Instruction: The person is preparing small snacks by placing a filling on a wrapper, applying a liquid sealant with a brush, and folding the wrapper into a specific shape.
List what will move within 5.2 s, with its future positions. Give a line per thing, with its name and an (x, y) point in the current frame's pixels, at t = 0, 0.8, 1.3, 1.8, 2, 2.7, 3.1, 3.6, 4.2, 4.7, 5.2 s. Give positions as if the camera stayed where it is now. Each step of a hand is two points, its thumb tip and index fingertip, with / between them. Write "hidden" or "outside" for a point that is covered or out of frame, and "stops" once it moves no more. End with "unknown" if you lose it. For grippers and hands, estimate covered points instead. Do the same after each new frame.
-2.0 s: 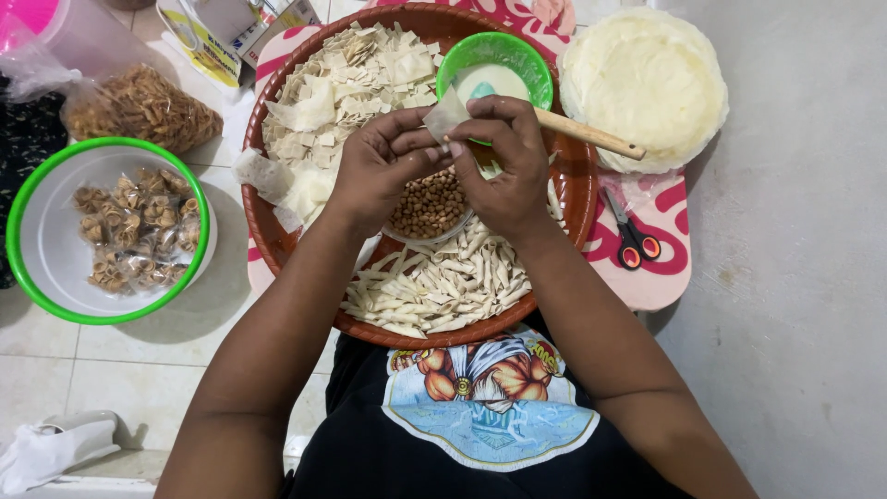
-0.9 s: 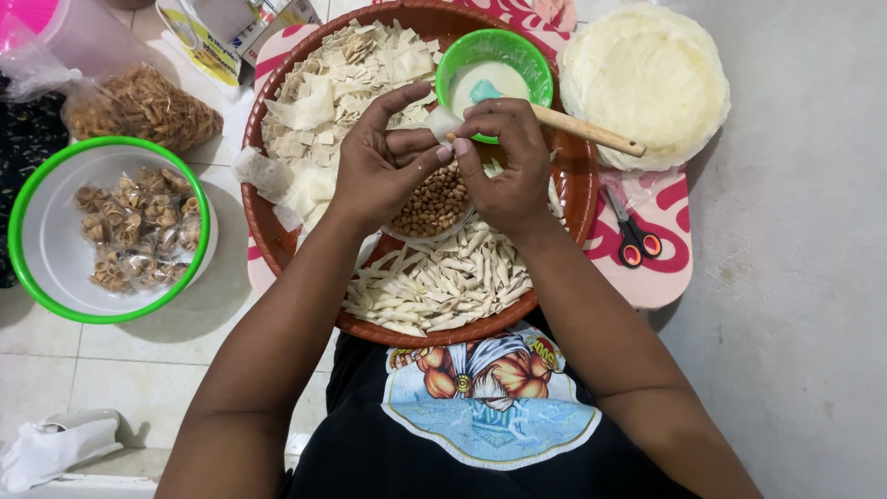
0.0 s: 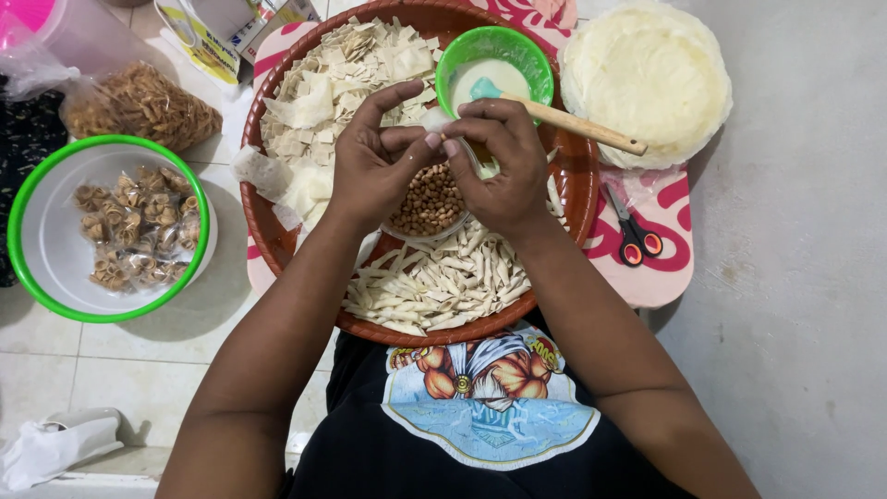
small square pastry wrapper: (437, 122) (435, 125) (437, 130) (436, 126) (438, 123) (435, 134) (443, 140) stops
left hand: (439, 141)/(421, 89) (438, 140)/(423, 93) (437, 149)/(423, 91) (444, 146)/(421, 92) (441, 144)/(418, 90) (427, 139)/(408, 96) (431, 147)/(412, 108) (436, 145)/(407, 112) (437, 147)/(404, 113) (445, 148)/(405, 110) (442, 147)/(411, 97)
right hand: (450, 138)/(452, 124) (450, 138)/(451, 125) (457, 132)/(456, 124) (456, 137)/(454, 126) (454, 137)/(453, 126) (455, 141)/(458, 103) (455, 141)/(468, 94) (451, 145)/(463, 105) (451, 147)/(464, 107) (458, 141)/(469, 104) (462, 138)/(471, 103)

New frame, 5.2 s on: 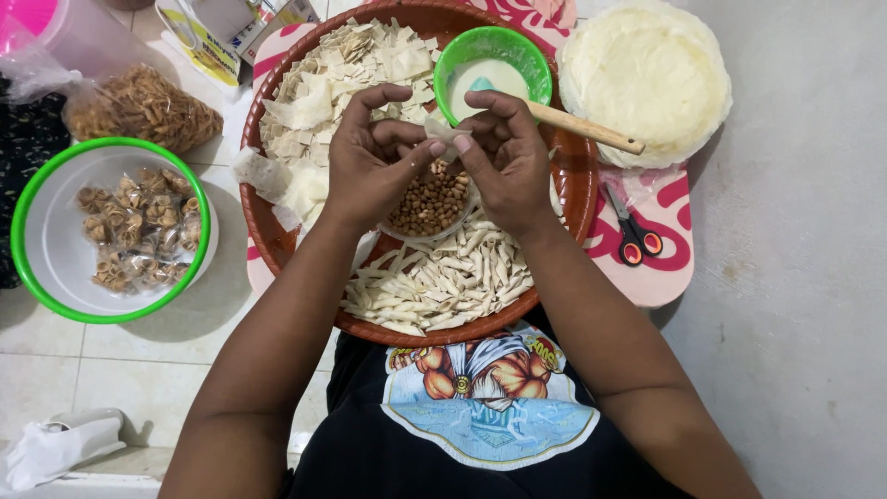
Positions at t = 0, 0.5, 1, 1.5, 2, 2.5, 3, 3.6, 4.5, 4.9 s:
wooden-handled teal silicone brush: (556, 116) (556, 116) (556, 116) (556, 116) (556, 116) (556, 116) (546, 62) (515, 20) (590, 27) (586, 32)
small square pastry wrapper: (445, 136) (441, 138) (434, 136) (429, 114) (429, 62) (448, 62) (443, 66) (443, 66) (448, 68) (462, 80)
left hand: (440, 147)/(409, 97) (439, 145)/(406, 98) (433, 141)/(406, 107) (431, 117)/(409, 100) (430, 62)/(411, 55) (448, 61)/(438, 47) (443, 65)/(430, 53) (443, 63)/(430, 53) (453, 67)/(441, 60) (471, 83)/(459, 71)
right hand: (460, 138)/(468, 103) (460, 137)/(471, 103) (493, 121)/(498, 98) (527, 173)/(533, 173) (510, 171)/(507, 141) (548, 125)/(543, 130) (521, 71)/(538, 64) (501, 17)/outside (554, 16)/(572, 23) (547, 22)/(563, 32)

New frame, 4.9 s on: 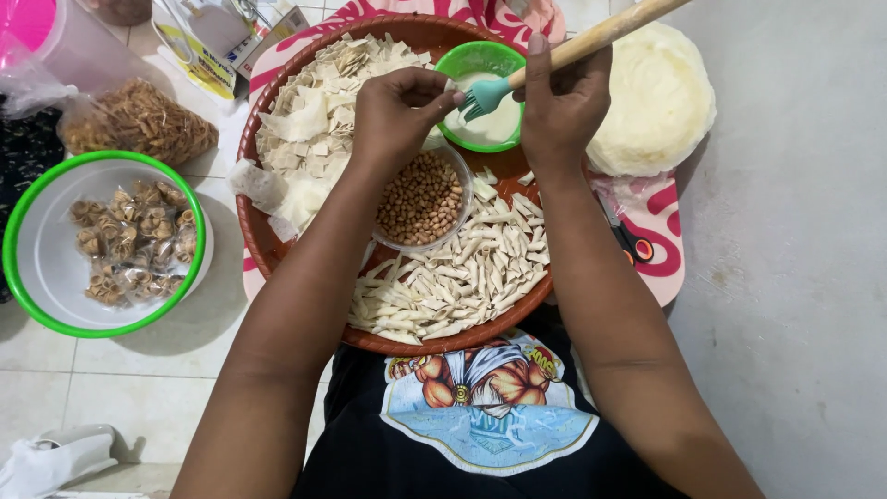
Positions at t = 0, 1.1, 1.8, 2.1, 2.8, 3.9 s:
wooden-handled teal silicone brush: (574, 50) (545, 57) (532, 56) stops
small square pastry wrapper: (456, 94) (433, 72) (465, 106) (476, 119) (466, 147) (446, 160)
left hand: (464, 97)/(452, 86) (424, 68)/(424, 67) (462, 117)/(443, 62) (474, 133)/(455, 79) (476, 156)/(452, 98) (484, 174)/(462, 114)
right hand: (537, 39)/(552, 48) (529, 38)/(559, 48) (498, 124)/(486, 97) (485, 137)/(477, 121) (471, 157)/(465, 159) (477, 164)/(456, 188)

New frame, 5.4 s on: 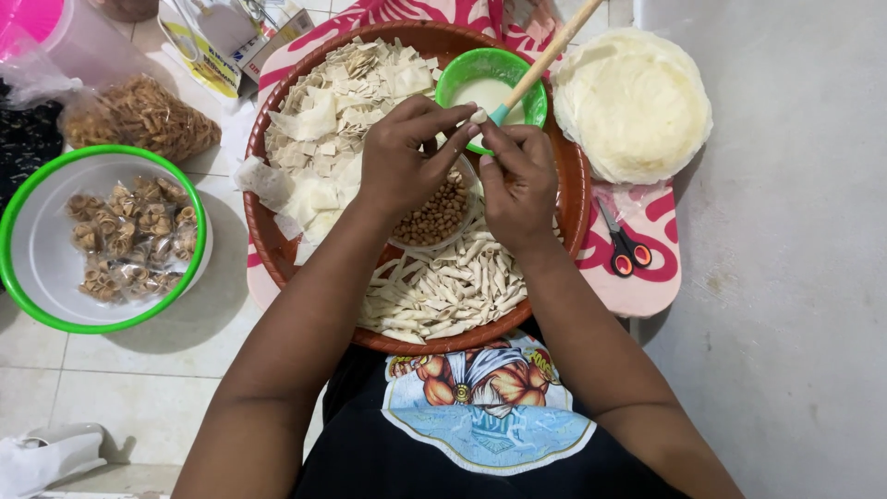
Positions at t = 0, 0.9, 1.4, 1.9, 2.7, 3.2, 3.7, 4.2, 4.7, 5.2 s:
small square pastry wrapper: (478, 119) (438, 98) (461, 118) (481, 125) (534, 165) (532, 179) hidden hidden hidden hidden
rectangular pastry wrapper: hidden hidden hidden hidden hidden hidden hidden (351, 176) (432, 148) (438, 152)
left hand: (470, 122)/(473, 106) (445, 114)/(434, 124) (470, 131)/(462, 125) (476, 139)/(484, 121) (375, 84)/(370, 53) (321, 155)/(320, 127) (317, 215)/(321, 199) (346, 185)/(350, 160) (414, 145)/(421, 130) (428, 157)/(431, 148)
right hand: (489, 153)/(485, 117) (500, 153)/(489, 131) (501, 154)/(495, 136) (495, 145)/(497, 131) (538, 168)/(546, 158) (537, 190)/(530, 167) (521, 192)/(510, 179) (503, 182)/(488, 168) (449, 154)/(447, 150) (459, 155)/(455, 155)

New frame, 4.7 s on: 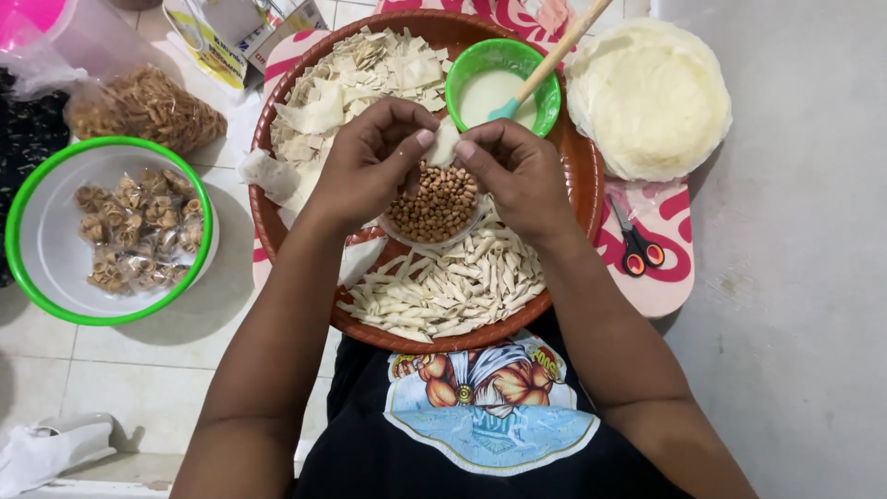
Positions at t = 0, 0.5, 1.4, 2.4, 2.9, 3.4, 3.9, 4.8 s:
black and red scissors: (632, 238) (632, 238) (632, 238) (632, 238) (632, 238) (632, 238) (632, 237) (624, 269)
rectangular pastry wrapper: (443, 143) (450, 147) (456, 141) (476, 150) (482, 148) (387, 93) (433, 128) (492, 154)
left hand: (425, 139)/(433, 124) (439, 151)/(442, 142) (410, 123)/(411, 110) (427, 144)/(399, 87) (487, 182)/(456, 79) (373, 97)/(376, 87) (413, 126)/(422, 111) (470, 157)/(479, 144)
right hand: (461, 149)/(459, 144) (471, 150)/(467, 150) (475, 147)/(476, 126) (498, 135)/(483, 124) (502, 133)/(499, 119) (533, 120)/(535, 100) (637, 265)/(648, 257) (633, 296)/(618, 256)

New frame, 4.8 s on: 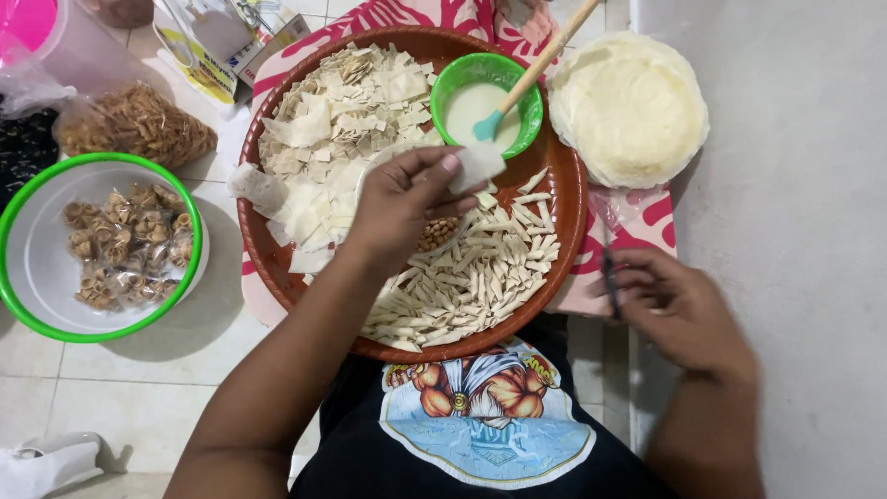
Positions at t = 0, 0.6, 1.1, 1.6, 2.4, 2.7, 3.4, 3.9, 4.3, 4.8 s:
black and red scissors: (610, 274) (527, 257) (524, 255) (472, 261) (395, 271) (385, 269) (555, 232) (635, 228) (621, 231) (628, 237)
rectangular pastry wrapper: (477, 165) (506, 178) (509, 195) (447, 193) (356, 234) (348, 241) (315, 194) (389, 156) (398, 165) (426, 146)
left hand: (455, 168)/(464, 155) (485, 175)/(494, 167) (492, 189)/(499, 184) (425, 189)/(430, 183) (346, 229)/(342, 200) (335, 232)/(324, 193) (305, 184)/(305, 173) (387, 151)/(382, 140) (397, 157)/(387, 154) (424, 137)/(418, 138)
right hand: (619, 300)/(603, 262) (515, 302)/(518, 256) (519, 301)/(517, 261) (469, 298)/(467, 256) (407, 318)/(400, 285) (399, 315)/(392, 289) (543, 255)/(559, 215) (639, 256)/(645, 251) (645, 250)/(633, 240) (449, 207)/(438, 191)

